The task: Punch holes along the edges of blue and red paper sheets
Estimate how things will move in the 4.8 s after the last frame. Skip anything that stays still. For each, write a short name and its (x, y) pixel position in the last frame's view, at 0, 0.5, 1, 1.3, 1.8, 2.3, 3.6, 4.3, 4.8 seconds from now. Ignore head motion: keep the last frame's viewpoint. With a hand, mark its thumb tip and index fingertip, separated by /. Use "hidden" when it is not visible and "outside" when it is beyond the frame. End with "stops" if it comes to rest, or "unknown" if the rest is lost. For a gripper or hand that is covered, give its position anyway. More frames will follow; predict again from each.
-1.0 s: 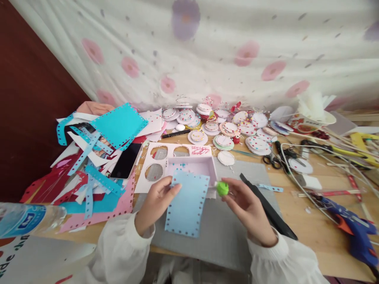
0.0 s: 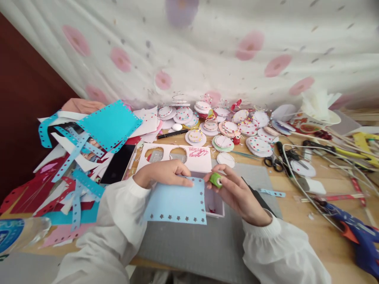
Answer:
light blue punched paper sheet: (176, 202) (174, 205) (180, 208) (180, 210) (179, 211) (180, 211) (184, 204) stops
small green hole punch: (216, 180) (207, 178) (215, 184) (214, 183) (215, 183) (216, 185) (211, 184) (209, 184) (208, 185)
right hand: (222, 176)/(216, 174) (207, 186)/(200, 173) (216, 191)/(211, 184) (215, 189)/(209, 182) (215, 188)/(211, 181) (218, 188)/(214, 182) (207, 194)/(205, 182) (204, 196)/(202, 185) (203, 192)/(202, 186)

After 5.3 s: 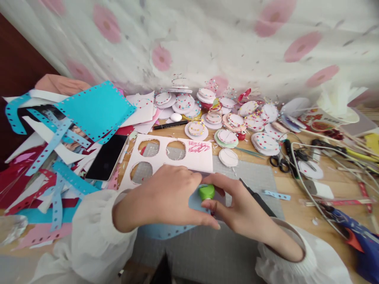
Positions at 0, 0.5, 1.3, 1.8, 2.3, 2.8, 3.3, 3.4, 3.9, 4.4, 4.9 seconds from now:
light blue punched paper sheet: (173, 228) (177, 216) (162, 211) (127, 241) (135, 252) (133, 203) (130, 214) (130, 216) (189, 233) (192, 231) (191, 224)
small green hole punch: (206, 192) (204, 192) (215, 185) (227, 193) (246, 198) (209, 156) (206, 155) (220, 160) (221, 172) (223, 181) (223, 181)
shallow pale pink box: (220, 212) (220, 212) (220, 212) (220, 212) (220, 212) (175, 165) (181, 165) stops
left hand: (216, 225)/(196, 189) (210, 209)/(194, 190) (183, 192)/(171, 197) (134, 218)/(141, 213) (142, 221)/(152, 200) (137, 175)/(142, 173) (132, 185)/(138, 185) (128, 193)/(134, 195) (193, 204)/(195, 200) (192, 195)/(192, 196) (189, 192)/(191, 198)
right hand: (200, 200)/(199, 191) (204, 199)/(198, 193) (218, 191)/(209, 186) (235, 201)/(220, 189) (264, 198)/(238, 192) (220, 150)/(203, 154) (213, 151)/(201, 158) (217, 165)/(213, 159) (215, 197)/(212, 186) (211, 198)/(208, 200) (205, 195)/(198, 190)

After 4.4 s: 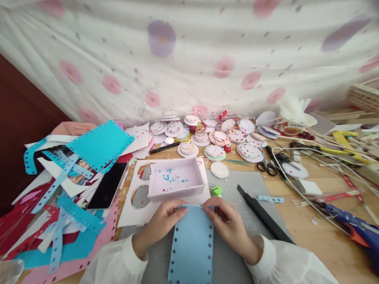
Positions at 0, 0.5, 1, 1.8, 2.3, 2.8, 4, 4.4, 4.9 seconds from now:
light blue punched paper sheet: (192, 246) (191, 238) (193, 243) (198, 250) (201, 262) (202, 261) (197, 268) (198, 259) (197, 268)
left hand: (189, 208)/(190, 211) (186, 205)/(189, 212) (185, 204)/(190, 206) (192, 214)/(194, 210) (193, 217)/(194, 219) (193, 217)/(193, 217) (193, 223)/(190, 234) (187, 209)/(184, 224) (193, 218)/(189, 228)
right hand: (206, 208)/(204, 211) (201, 207)/(194, 203) (205, 211)/(192, 211) (197, 211)/(197, 211) (199, 211)/(200, 218) (200, 211)/(199, 218) (199, 217)/(215, 231) (202, 209)/(215, 223) (197, 217)/(202, 228)

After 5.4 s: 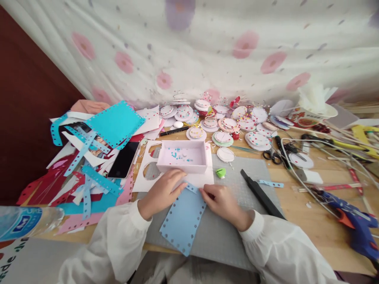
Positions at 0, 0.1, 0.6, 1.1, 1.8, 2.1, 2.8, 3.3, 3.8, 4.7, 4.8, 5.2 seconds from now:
light blue punched paper sheet: (184, 219) (183, 218) (169, 195) (170, 190) (169, 190) (169, 190) (170, 191) (170, 192) (169, 192) (171, 192) (172, 195) (172, 195)
black utility knife: (262, 196) (262, 196) (260, 196) (228, 213) (218, 214) (218, 212) (217, 213) (218, 213) (218, 212) (221, 208) (223, 212) (224, 213)
left hand: (186, 183)/(190, 176) (191, 195)/(194, 181) (188, 206)/(190, 191) (190, 199)/(192, 181) (188, 199)/(192, 181) (186, 199)/(191, 185) (182, 200)/(194, 193) (179, 200)/(195, 194) (179, 200)/(195, 194) (183, 204)/(195, 194) (185, 209)/(197, 197) (187, 206)/(197, 191)
right hand: (201, 190)/(208, 202) (200, 189)/(207, 201) (251, 202)/(260, 190) (231, 221)/(225, 205) (221, 221)/(214, 205) (220, 218)/(213, 204) (218, 217)/(211, 201) (218, 218)/(212, 202) (220, 218)/(213, 201) (224, 212)/(215, 200) (226, 216)/(218, 204) (225, 218)/(218, 204)

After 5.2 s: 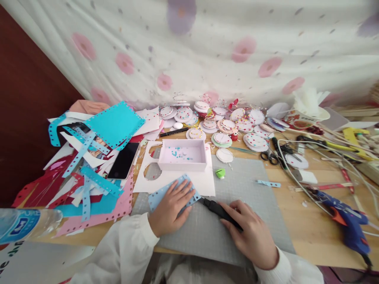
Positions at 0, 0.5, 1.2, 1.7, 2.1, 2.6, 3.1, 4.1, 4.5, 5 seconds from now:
light blue punched paper sheet: (173, 195) (173, 195) (172, 195) (173, 195) (173, 195) (172, 193) (172, 201) (179, 210) (176, 222) (174, 230)
small green hole punch: (220, 173) (220, 173) (220, 173) (220, 173) (220, 173) (220, 173) (220, 173) (230, 180) (226, 187) (230, 204)
black utility knife: (224, 213) (223, 214) (216, 201) (205, 187) (204, 185) (253, 189) (256, 187) (264, 195) stops
shallow pale pink box: (182, 155) (182, 155) (182, 155) (182, 155) (182, 155) (182, 155) (182, 155) (182, 155) (192, 177) (193, 192)
narrow light blue paper offcut: hidden hidden hidden hidden hidden (187, 204) (108, 151) hidden hidden hidden
left hand: (188, 206)/(198, 191) (187, 207)/(198, 192) (187, 209)/(198, 192) (186, 210)/(199, 192) (186, 209)/(199, 192) (189, 204)/(194, 206) (114, 148)/(112, 141) (175, 206)/(163, 179) (167, 205)/(164, 200) (162, 208)/(166, 204)
right hand: (225, 217)/(218, 204) (225, 218)/(218, 204) (219, 204)/(212, 191) (207, 190)/(202, 180) (207, 189)/(203, 177) (251, 192)/(255, 182) (257, 190)/(259, 181) (228, 182)/(224, 169) (224, 194)/(211, 189) (226, 207)/(214, 204)

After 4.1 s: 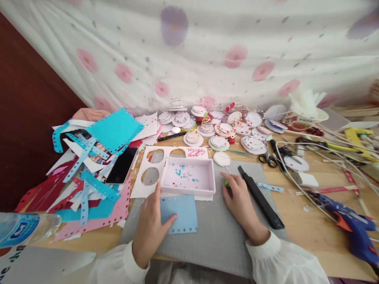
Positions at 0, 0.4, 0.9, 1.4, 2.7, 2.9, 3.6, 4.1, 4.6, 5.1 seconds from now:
light blue punched paper sheet: (175, 215) (172, 227) (170, 235) (166, 255) (176, 197) (175, 191) (178, 189) (176, 189) (181, 179) (182, 179)
small green hole punch: (226, 184) (222, 191) (225, 208) (234, 196) (203, 179) (201, 187) (202, 179) (199, 176) (200, 173) (202, 173)
shallow pale pink box: (188, 177) (187, 181) (187, 197) (191, 182) stops
left hand: (172, 211)/(159, 184) (164, 210)/(161, 205) (158, 212)/(163, 209) (162, 239)/(159, 245) (180, 179)/(173, 186) (179, 175)/(174, 182) (180, 174)/(173, 181) (178, 174)/(171, 180) (180, 173)/(171, 179) (179, 171)/(172, 178)
right hand: (225, 185)/(220, 173) (220, 198)/(206, 193) (222, 211)/(210, 208) (228, 201)/(233, 185) (203, 192)/(198, 182) (203, 202)/(204, 192) (199, 189)/(203, 185) (197, 187)/(206, 184) (195, 181)/(198, 177) (198, 182)/(202, 178)

